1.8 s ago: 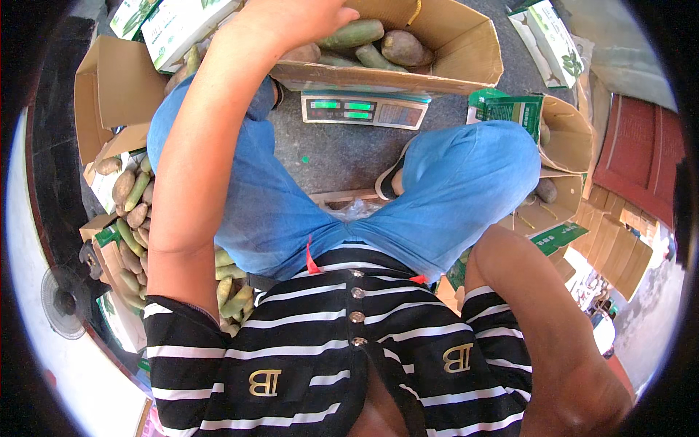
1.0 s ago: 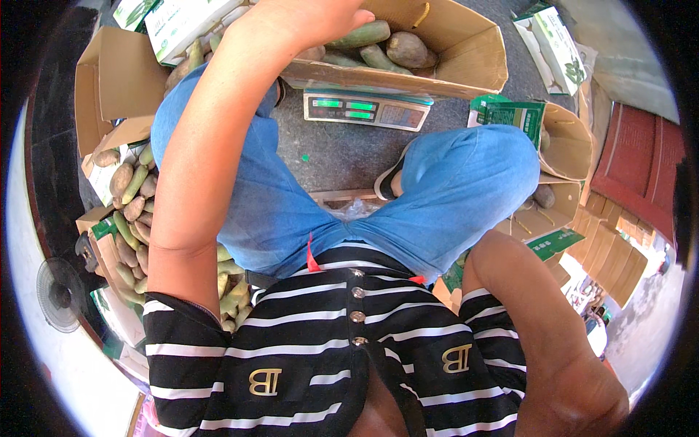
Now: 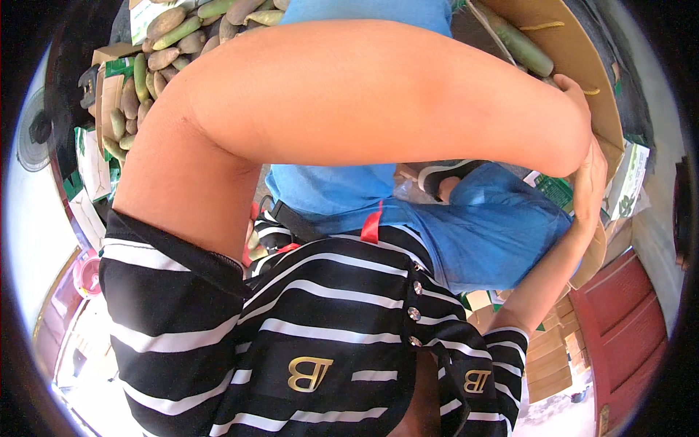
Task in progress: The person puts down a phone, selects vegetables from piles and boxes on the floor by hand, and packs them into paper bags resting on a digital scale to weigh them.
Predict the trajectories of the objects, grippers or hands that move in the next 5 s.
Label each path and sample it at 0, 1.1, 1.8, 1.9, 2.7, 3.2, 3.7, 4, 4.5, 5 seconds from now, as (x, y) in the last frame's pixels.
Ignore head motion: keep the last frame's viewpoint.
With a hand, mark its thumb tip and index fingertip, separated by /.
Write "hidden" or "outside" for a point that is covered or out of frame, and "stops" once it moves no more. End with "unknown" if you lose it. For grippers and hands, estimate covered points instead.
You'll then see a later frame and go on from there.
open cardboard gift box with radishes: (552, 66) (564, 86) (561, 89) (560, 89) (559, 87) (555, 83) (553, 80) (553, 80) (557, 79) (561, 76)
green and white cardboard gift box: hidden hidden hidden hidden hidden hidden (599, 348) (571, 297) (593, 294) (644, 85)
left hand: (543, 151)/(553, 139) (515, 114)/(525, 100) (513, 114)/(533, 98) (513, 113)/(532, 98) (509, 114)/(527, 100) (511, 112)/(526, 99) (524, 103)/(528, 101) (521, 103)/(526, 101) (527, 111)/(531, 106) (531, 131)/(539, 120)
right hand: (585, 140)/(573, 124) (559, 121)/(555, 130) (556, 114)/(550, 131) (557, 115)/(549, 131) (556, 120)/(550, 135) (577, 124)/(575, 123) (623, 321)/(634, 324) (568, 345)/(561, 362) (593, 343)/(595, 336) unknown

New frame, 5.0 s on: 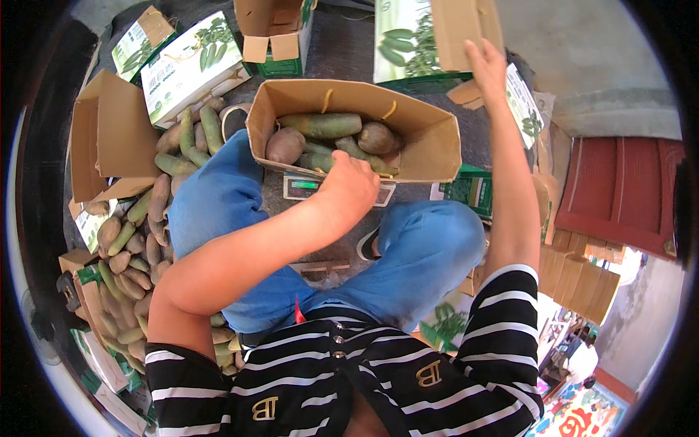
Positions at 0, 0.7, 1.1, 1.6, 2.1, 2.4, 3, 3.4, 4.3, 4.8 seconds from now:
green and white cardboard gift box: (435, 42) (354, 36) (356, 52) stops
green-topped cardboard gift box: hidden hidden hidden hidden hidden hidden (557, 267) (530, 224) (541, 152) (444, 56)
left hand: (359, 189)/(361, 176) (354, 194)/(355, 179) (347, 183)/(347, 173) (339, 177)/(343, 169) (338, 174)/(340, 168) (334, 177)/(341, 171) (339, 177)/(343, 171) (337, 177)/(343, 171) (342, 179)/(343, 172) (353, 186)/(351, 177)
right hand: (468, 44)/(473, 41) (353, 68)/(345, 57) (389, 86)/(382, 75) (448, 185)/(445, 173) (434, 187)/(434, 176) (433, 186)/(432, 175) (486, 187)/(490, 172) (566, 261)/(572, 270) (590, 173)/(590, 164) (431, 73)/(442, 68)

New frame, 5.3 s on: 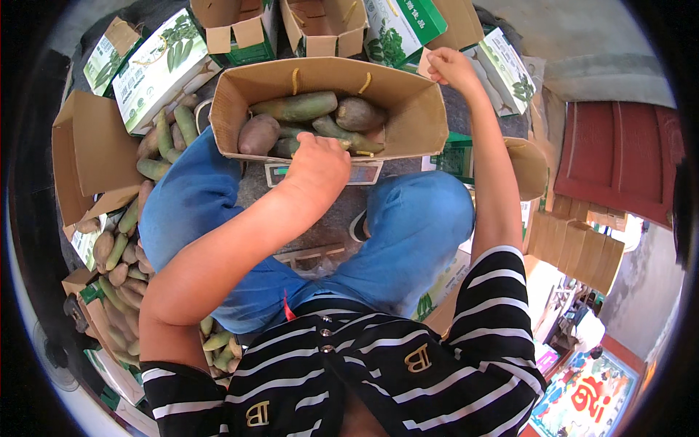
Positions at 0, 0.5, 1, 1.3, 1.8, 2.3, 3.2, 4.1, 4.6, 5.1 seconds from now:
open cardboard gift box with radishes: (328, 110) (334, 114) (338, 115) (339, 119) (338, 118) (332, 112) stops
green cardboard gift box with radishes: (511, 166) (511, 166) (502, 172) (505, 190) (490, 263) (498, 264) (498, 264) (498, 264) hidden hidden
green and white cardboard gift box: hidden hidden hidden hidden hidden hidden (535, 213) (505, 177) (489, 90) (473, 68)
left hand: (329, 167)/(329, 159) (324, 166)/(327, 157) (320, 162)/(326, 154) (314, 163)/(321, 155) (319, 166)/(325, 158) (325, 167)/(330, 156) stops
right hand: (429, 56)/(429, 60) (459, 136)/(458, 132) (484, 180)/(490, 181) (500, 219)/(503, 220) (467, 286)/(470, 289) (472, 129)/(470, 123) (454, 52)/(461, 44) (474, 169)/(477, 170) (479, 108)/(486, 103) (454, 119)/(455, 111)

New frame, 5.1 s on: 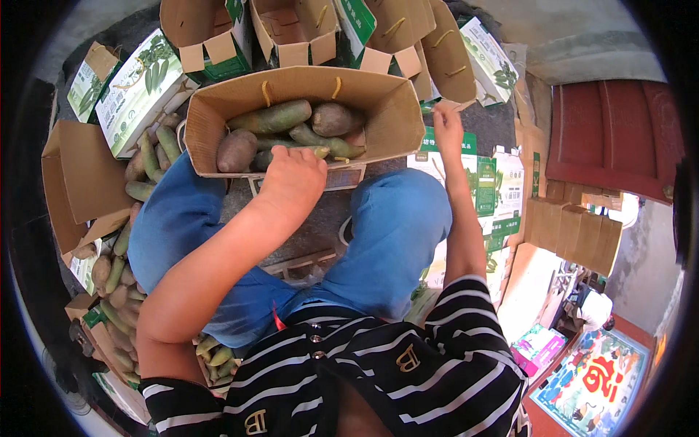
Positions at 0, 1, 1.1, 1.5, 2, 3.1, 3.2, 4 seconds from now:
green and white cardboard gift box: (446, 60) (455, 80) stops
white cardboard gift box with yellow handles: hidden hidden hidden hidden (511, 350) (494, 201) (495, 194) (480, 89)
left hand: (306, 178)/(306, 168) (251, 115)/(238, 96) (217, 109)/(196, 94) (204, 127)/(191, 141) (202, 126)/(191, 136) stops
right hand: (433, 114)/(434, 106) (432, 160)/(421, 162) (432, 144)/(424, 153) (408, 126)/(413, 137) (436, 149)/(432, 154) (485, 230)/(490, 230) (488, 221)/(493, 221) (463, 109)/(470, 106)

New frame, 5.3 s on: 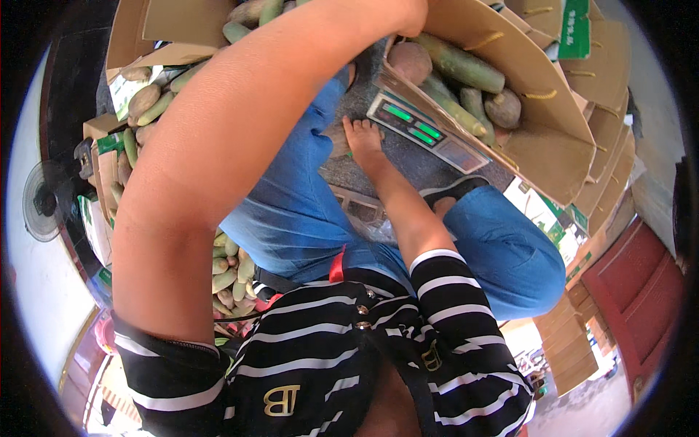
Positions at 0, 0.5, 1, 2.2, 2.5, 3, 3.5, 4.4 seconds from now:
open cardboard gift box with radishes: (486, 98) (487, 100) (496, 94) (531, 291) (502, 332) (490, 319) (484, 322) (478, 325)
white cardboard gift box with yellow handles: (603, 137) (603, 137) (603, 137) (603, 137) (603, 137) (603, 137) (603, 137) (555, 250)
tapered reddish-brown radish: (339, 140) hidden hidden hidden hidden (301, 128) stops
left hand: (399, 22)/(390, 14) (400, 23)/(392, 14) (401, 24)/(383, 9) (525, 234)/(512, 227) (511, 341)/(505, 333) (553, 149)/(532, 140) (526, 178)/(517, 161) (496, 179)/(501, 166)
right hand: (355, 143)/(351, 120) (295, 162)/(304, 146) (356, 188)/(361, 170) (530, 324)/(526, 326) (510, 344)/(504, 347) (474, 300)/(475, 305) (466, 321)/(466, 328) (502, 261)/(504, 268)

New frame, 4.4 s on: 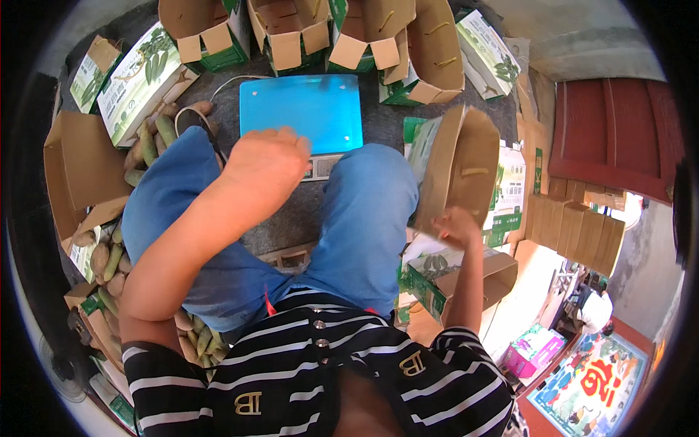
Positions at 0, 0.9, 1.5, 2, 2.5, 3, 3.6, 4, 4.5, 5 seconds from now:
white cardboard gift box with yellow handles: (457, 173) (323, 51) (238, 112) (246, 108) (223, 112) (228, 113) (247, 116) (245, 113) (240, 121) (242, 106)
large brown radish: hidden hidden (150, 213) (163, 205) (172, 200) (171, 212) (150, 60) (275, 112) (231, 110) hidden
left hand: (300, 169)/(290, 158) (305, 203)/(310, 191) (335, 188)/(332, 166) (159, 99)/(158, 85) (167, 204)/(164, 181) (175, 224)/(163, 206) (165, 87)/(145, 67) (251, 132)/(252, 99) (148, 229)/(143, 223) (189, 309)/(184, 325)
right hand: (435, 221)/(444, 225) (456, 156)/(457, 141) (338, 136)/(334, 122) (317, 138)/(326, 126) (311, 139)/(318, 125) (308, 139)/(317, 127) (307, 142)/(314, 129) (306, 139)/(310, 127) (313, 139)/(316, 126) (322, 131)/(326, 119)

